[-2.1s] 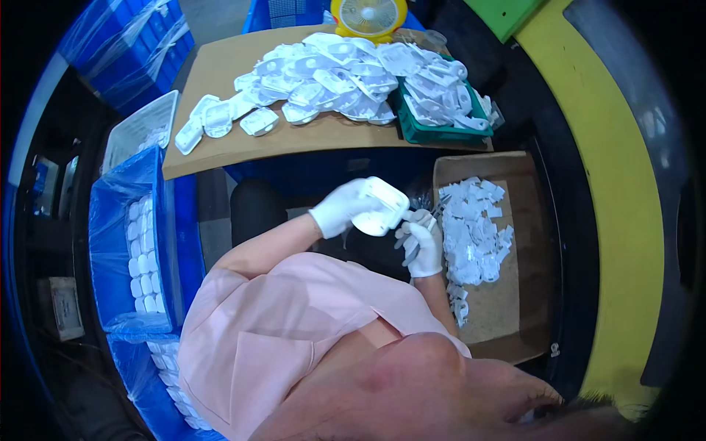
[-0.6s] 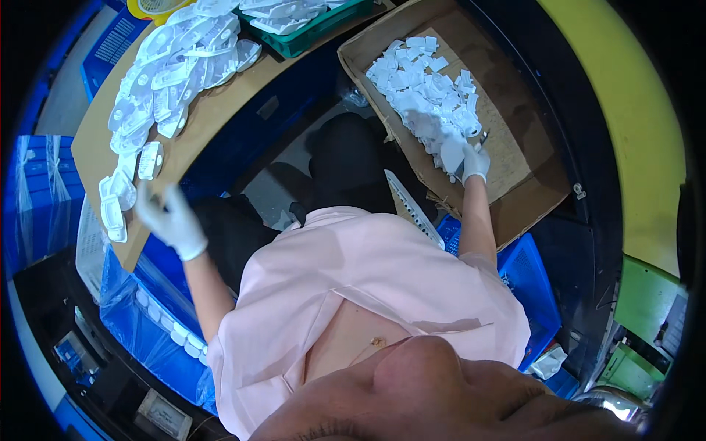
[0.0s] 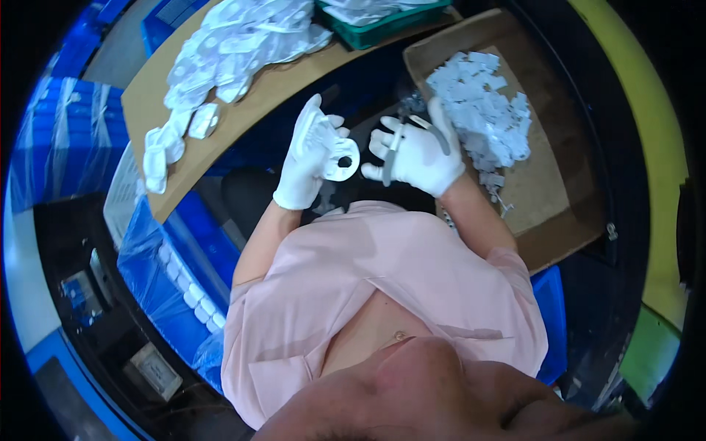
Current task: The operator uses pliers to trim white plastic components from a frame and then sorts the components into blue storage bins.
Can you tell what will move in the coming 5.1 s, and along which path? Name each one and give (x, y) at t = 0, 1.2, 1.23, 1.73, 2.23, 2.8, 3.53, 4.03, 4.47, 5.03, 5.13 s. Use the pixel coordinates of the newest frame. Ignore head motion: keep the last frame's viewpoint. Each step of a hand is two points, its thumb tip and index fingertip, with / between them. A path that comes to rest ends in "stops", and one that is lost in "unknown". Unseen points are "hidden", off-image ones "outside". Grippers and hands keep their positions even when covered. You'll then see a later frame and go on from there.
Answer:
white-handled cutting pliers: (406, 130) (361, 169) (362, 169) (357, 176) (375, 154) (440, 154) (506, 156) (518, 153) (514, 146) (405, 107) (357, 123)
white molded plastic part: (329, 148) (320, 141) (322, 142) (325, 147) (305, 139) (191, 113) hidden hidden hidden hidden hidden
white molded plastic part: hidden hidden hidden hidden hidden hidden (512, 146) (516, 149) (521, 145) (369, 121) (326, 144)
left hand: (334, 152)/(321, 101) (334, 155)/(323, 98) (336, 156)/(325, 101) (339, 159)/(331, 112) (307, 135)/(298, 104) (160, 118)/(167, 105) (194, 132)/(167, 133) (213, 140)/(207, 118) (299, 159)/(300, 122) (359, 187)/(300, 95) (361, 179)/(291, 92)
right hand: (438, 104)/(384, 124) (391, 171)/(370, 154) (390, 171)/(370, 155) (389, 175)/(368, 164) (400, 169)/(382, 145) (438, 177)/(444, 150) (495, 162)/(503, 159) (508, 166)/(523, 158) (514, 162)/(527, 152) (408, 147)/(395, 131) (374, 170)/(355, 146)

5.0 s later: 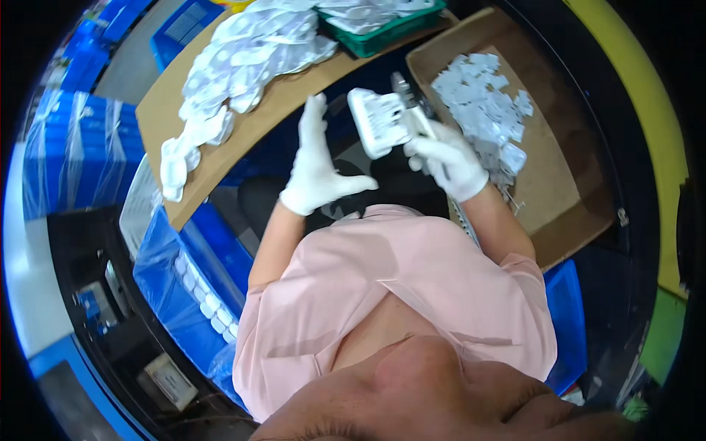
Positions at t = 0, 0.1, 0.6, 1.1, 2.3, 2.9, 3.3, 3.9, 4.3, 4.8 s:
white-handled cutting pliers: (411, 106) (367, 121) (355, 178) (353, 175) (355, 182) (377, 161) (413, 155) (497, 155) (509, 150) (508, 134)
white molded plastic part: (378, 121) (339, 143) (289, 148) (306, 150) (313, 154) (319, 140) outside hidden hidden hidden
white molded plastic part: (512, 158) (512, 158) (512, 158) (512, 158) (512, 158) (512, 158) (512, 158) (512, 158) (510, 145) (512, 125)
left hand: (373, 184)/(312, 99) (374, 176)/(304, 95) (279, 183)/(290, 106) (310, 190)/(308, 104) (320, 188)/(316, 115) (310, 124)/(310, 104) outside (289, 141)/(306, 143) (290, 145)/(307, 146) (333, 133)/(348, 137)
right hand: (416, 143)/(403, 130) (385, 164)/(366, 144) (399, 194)/(364, 156) (399, 189)/(362, 153) (390, 185)/(373, 173) (394, 180)/(385, 168) (421, 178)/(421, 162) (490, 158)/(495, 158) (502, 163)/(516, 150) (503, 150)/(522, 142)

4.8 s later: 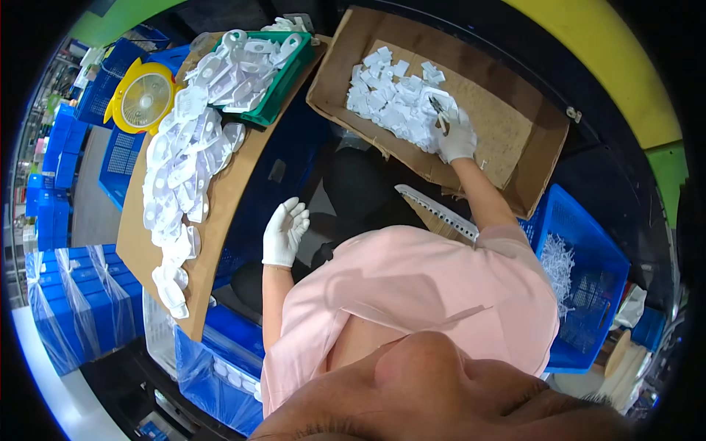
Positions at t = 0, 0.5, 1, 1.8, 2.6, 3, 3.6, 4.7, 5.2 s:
white-handled cutting pliers: (440, 114) (346, 155) (329, 215) (326, 223) (332, 224) (336, 225) (324, 181) (575, 166) (418, 114)
white molded plastic part: (437, 104) (312, 165) (256, 222) (267, 225) (278, 219) (284, 217) (252, 219) (301, 198) (166, 168)
left hand: (282, 201)/(299, 197) (318, 196)/(304, 146) (236, 243)/(265, 173) (258, 244)/(279, 180) (283, 231)/(284, 181) (292, 229)/(291, 180) (224, 223)/(261, 177) (266, 191)/(302, 172) (167, 176)/(162, 173)
right hand: (444, 130)/(457, 112) (362, 183)/(344, 168) (368, 217)/(326, 195) (366, 218)/(327, 205) (369, 219)/(347, 207) (372, 215)/(357, 211) (351, 197)/(328, 182) (560, 189)/(540, 201) (421, 143)/(395, 122)

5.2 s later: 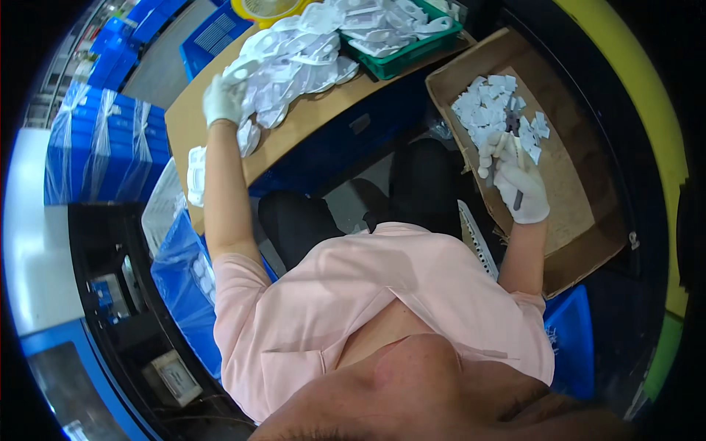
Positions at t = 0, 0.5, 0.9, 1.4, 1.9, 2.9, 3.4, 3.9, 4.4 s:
white-handled cutting pliers: (515, 143) (530, 155) (495, 141) (476, 108) (476, 102) (390, 181) (362, 207) (363, 209) (371, 209)
white molded plastic part: hidden hidden hidden hidden hidden (356, 179) (302, 196) (316, 194) (321, 192)
left hand: (236, 83)/(231, 78) (208, 134)/(211, 129) (240, 179)/(254, 172) (270, 175)/(285, 172) (279, 175)/(294, 176) (332, 172)/(366, 128) (298, 215)/(302, 141) (324, 217)/(317, 144) (339, 211)/(328, 147)
right hand: (507, 170)/(490, 139) (513, 156)/(513, 155) (480, 144)/(488, 141) (472, 111)/(483, 103) (480, 108)/(481, 97) (394, 209)/(373, 171) (395, 215)/(363, 190) (392, 214)/(372, 195) (401, 211)/(383, 200)

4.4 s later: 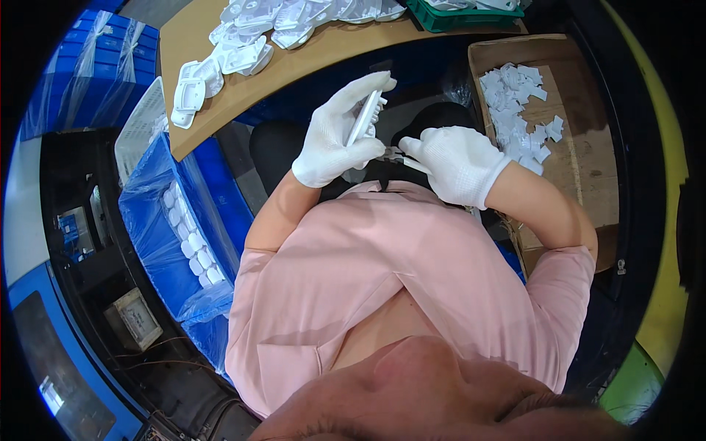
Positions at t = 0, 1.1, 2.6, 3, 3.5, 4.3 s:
white-handled cutting pliers: (402, 158) (474, 152) (539, 163) (484, 113) (457, 123) (529, 165)
white molded plastic part: (365, 121) outside hidden hidden hidden hidden
white molded plastic part: hidden hidden (521, 153) (443, 113) (291, 78) (191, 79)
left hand: (384, 147)/(385, 76) outside (377, 12)/outside (420, 139)/(422, 89) (267, 86)/(272, 76) (171, 69)/(165, 86)
right hand: (435, 170)/(417, 152) (469, 176)/(475, 153) (524, 163)/(528, 162) (469, 133)/(458, 111) (444, 133)/(442, 117) (521, 163)/(524, 160)

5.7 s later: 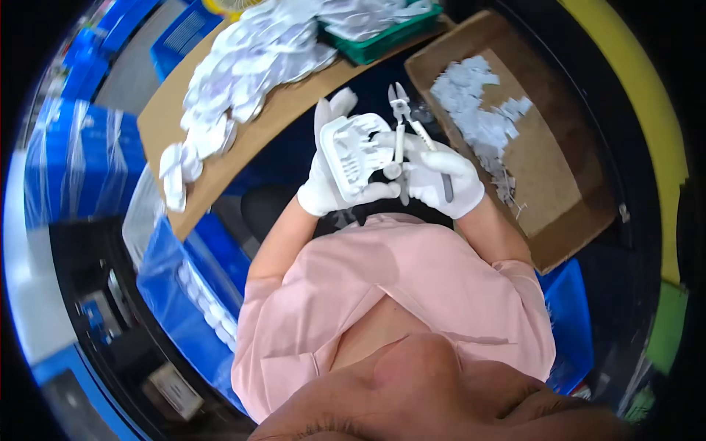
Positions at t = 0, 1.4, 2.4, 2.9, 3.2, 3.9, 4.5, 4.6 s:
white-handled cutting pliers: (404, 119) (346, 187) (360, 185) (386, 171) (431, 166) (474, 120) (456, 101) (450, 96)
white molded plastic part: (359, 154) (314, 161) (335, 157) (261, 147) (194, 146) hidden hidden hidden
left hand: (391, 198)/(328, 99) (301, 203)/(300, 126) (330, 200)/(323, 125) (231, 140)/(245, 118) (176, 151)/(173, 150) (198, 172)/(213, 165) (218, 177)/(232, 172) (222, 172)/(236, 168)
right hand: (432, 157)/(382, 144) (397, 187)/(364, 169) (397, 184)/(380, 175) (400, 190)/(386, 173) (429, 188)/(427, 170) (463, 128)/(467, 127) (451, 106)/(450, 108) (443, 105)/(442, 104)

